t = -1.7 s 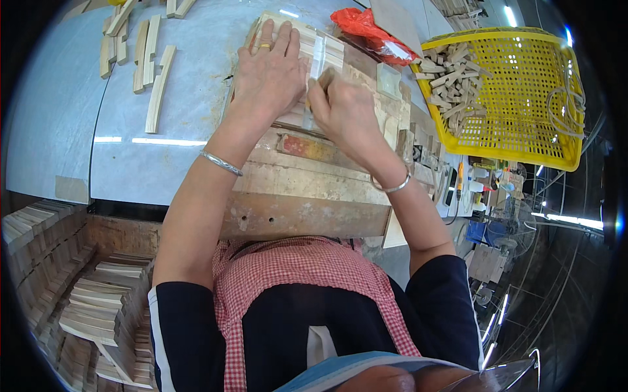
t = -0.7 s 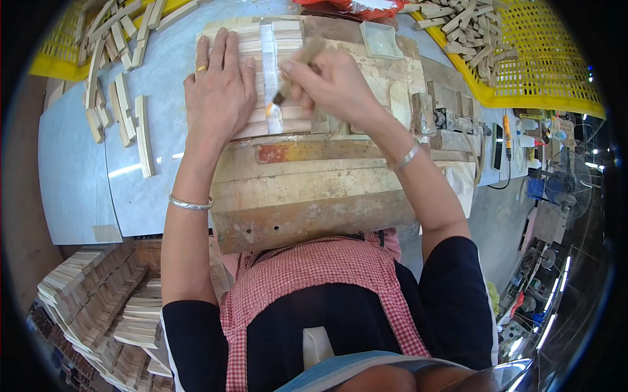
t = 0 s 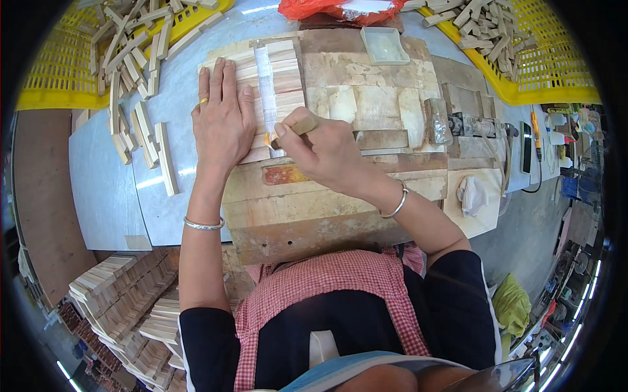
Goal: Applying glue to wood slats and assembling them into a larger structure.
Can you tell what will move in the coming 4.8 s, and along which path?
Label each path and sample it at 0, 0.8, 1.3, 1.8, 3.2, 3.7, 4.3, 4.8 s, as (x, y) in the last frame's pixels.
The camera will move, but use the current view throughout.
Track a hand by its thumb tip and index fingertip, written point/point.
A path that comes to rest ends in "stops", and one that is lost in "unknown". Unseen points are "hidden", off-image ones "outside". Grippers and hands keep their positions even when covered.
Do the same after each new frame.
wooden-handled glue brush: (292, 130) (409, 43) (414, 56) stops
crumpled white cloth: (472, 195) (472, 195) (472, 195) (475, 189) (327, 51) (278, 48) (265, 53) (273, 137)
right hand: (281, 125)/(289, 130) (429, 33)/(417, 36) (486, 115)/(481, 118) (464, 190)/(475, 176) (343, 64)/(322, 35) (288, 56)/(276, 42) (279, 70)/(263, 53) (290, 135)/(269, 124)

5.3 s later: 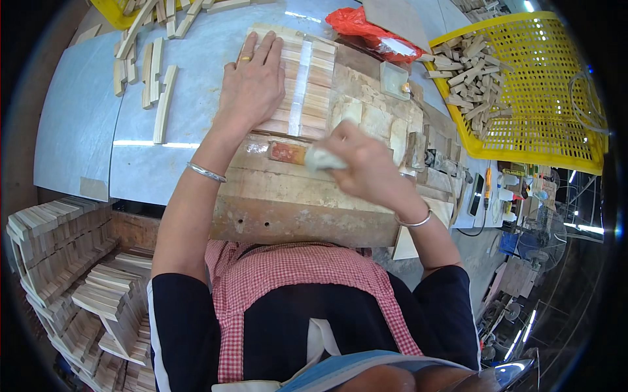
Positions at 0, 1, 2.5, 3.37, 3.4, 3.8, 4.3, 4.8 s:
crumpled white cloth: (324, 159) (313, 28) (427, 222) stops
heap of short wood pieces: (469, 78) (469, 78) (469, 78) (469, 78) (469, 78) (461, 74) (453, 78) (441, 82)
left hand: (280, 65)/(275, 41) (279, 68)/(275, 43) (258, 58)/(259, 36) (434, 40)/(427, 29) (440, 43)/(432, 33) (468, 41)/(461, 27) (466, 51)/(455, 26) (463, 57)/(453, 33)
right hand: (324, 165)/(313, 149) (322, 34)/(309, 28) (418, 224)/(429, 214) (492, 113)/(490, 116) (490, 114)/(488, 119) (485, 102)/(488, 112) (486, 97)/(486, 103) (476, 90)/(473, 92)

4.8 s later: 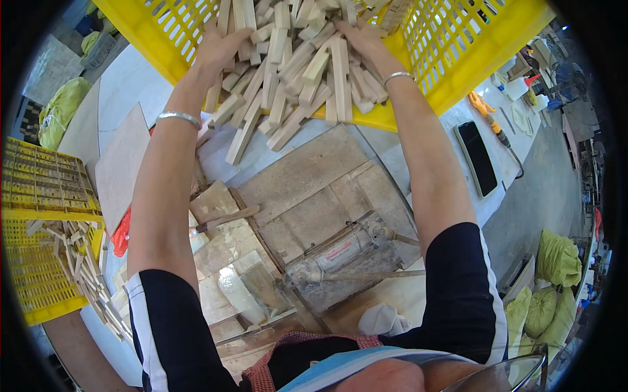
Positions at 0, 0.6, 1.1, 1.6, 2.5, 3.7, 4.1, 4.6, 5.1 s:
heap of short wood pieces: (292, 71) (286, 83) (270, 87) stops
long pale wood strip: hidden hidden (278, 74) (260, 247) (222, 387) hidden hidden hidden hidden
notched pale wood slat: hidden hidden hidden hidden hidden hidden (165, 351) (139, 336) (196, 268)
left hand: (250, 29)/(219, 22) (209, 90)/(192, 65) (178, 205)/(174, 178) (201, 308)/(199, 271) outside/(217, 368) outside/(93, 386) (131, 365)/(127, 354) (141, 370)/(135, 360) (153, 352)/(150, 342)
right hand: (333, 22)/(343, 23) (327, 73)/(344, 53) (302, 63)/(313, 49) (345, 266)/(317, 239) (290, 388)/outside (223, 367)/(207, 366) (180, 353)/(164, 351) (148, 343)/(131, 331) (175, 263)/(174, 240)

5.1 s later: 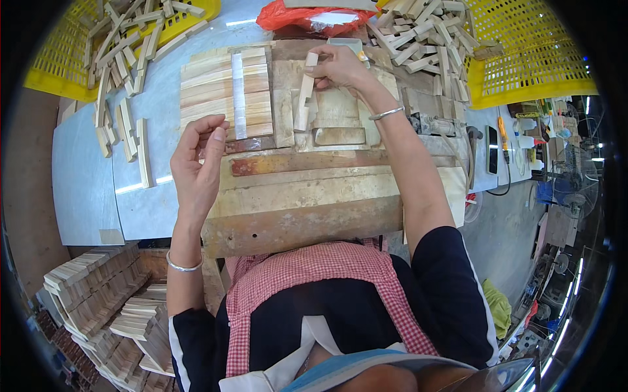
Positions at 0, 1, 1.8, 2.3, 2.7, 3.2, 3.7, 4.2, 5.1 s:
notched pale wood slat: (306, 91) (303, 95) (304, 99) (305, 108) stops
short wooden crosspiece: hidden hidden (458, 69) (326, 120) (331, 117) (336, 119) (341, 120) (346, 122) (338, 122)
notched pinkish wood slat: hidden hidden hidden hidden hidden hidden (238, 44) (385, 102) (374, 114)
left hand: (218, 130)/(220, 118) (296, 123)/(297, 108) (283, 127)/(296, 106) (286, 120)/(297, 106) (351, 148)/(342, 116) (377, 163)/(370, 123) (372, 156)/(364, 130) (360, 166)/(356, 121) (369, 169)/(381, 133)
right hand: (303, 71)/(305, 60) (305, 83)/(301, 64) (460, 81)/(447, 69) (355, 125)/(350, 113) (354, 122)/(351, 114) (237, 38)/(237, 29) (223, 42)/(226, 32) (375, 72)/(383, 56) (365, 84)/(371, 73)

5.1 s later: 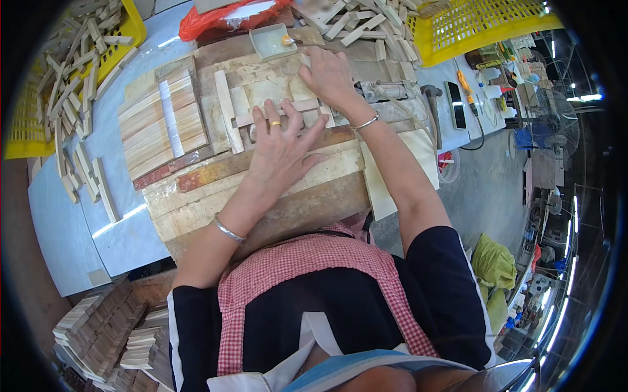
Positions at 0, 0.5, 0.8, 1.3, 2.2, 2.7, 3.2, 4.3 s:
crumpled white cloth: (395, 169) (395, 169) hidden hidden (397, 166) (392, 151) (298, 84) (401, 163)
notched pale wood slat: (229, 111) (229, 111) (229, 111) (230, 107) (264, 80) (233, 107) stops
short wooden crosspiece: (278, 113) (279, 113) (275, 113) (277, 111) (302, 97) (281, 109) (275, 113) (275, 113)
notched pinkish wood slat: (320, 95) (322, 94) (317, 97) (310, 93) (341, 93) (315, 92) stops
left hand: (321, 153)/(325, 114) (322, 155)/(327, 116) (315, 155)/(323, 117) (296, 136)/(289, 104) (299, 111)/(302, 97) (294, 136)/(281, 106) (305, 157)/(286, 118) (298, 153)/(282, 113)
right hand: (302, 67)/(308, 55) (311, 67)/(307, 52) (304, 67)/(299, 55) (366, 134)/(367, 115) (388, 177)/(393, 154) (385, 157)/(384, 138) (302, 97)/(285, 86) (427, 122)/(436, 121)

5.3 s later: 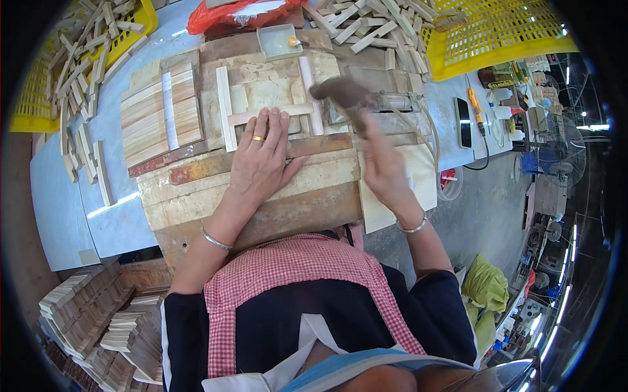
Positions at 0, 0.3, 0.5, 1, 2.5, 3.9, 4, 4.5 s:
claw hammer: (350, 106) (312, 92) (254, 118) (448, 106) hidden (440, 128) (440, 128) hidden
notched pale wood slat: (226, 109) (226, 109) (226, 109) (226, 109) (145, 379) hidden hidden hidden
short wooden crosspiece: (272, 114) (272, 114) (272, 114) (272, 114) (129, 360) hidden hidden hidden
notched pinkish wood slat: (311, 96) (311, 96) (311, 96) (311, 96) (115, 347) hidden hidden hidden
notched light wood slat: hidden hidden hidden hidden hidden (231, 110) (224, 94) (223, 94)
left hand: (299, 156)/(284, 112) (304, 157)/(286, 114) (300, 161)/(287, 122) (293, 149)/(284, 112) (135, 358)/(128, 355) (202, 149)/(201, 126) (225, 130)/(226, 108) (228, 130)/(229, 111)
right hand: (356, 146)/(362, 111) (332, 133)/(327, 97) (294, 145)/(278, 113) (446, 132)/(454, 115) (235, 99)/(224, 91) (223, 85)/(228, 71) (219, 87)/(225, 73) (399, 60)/(414, 57)

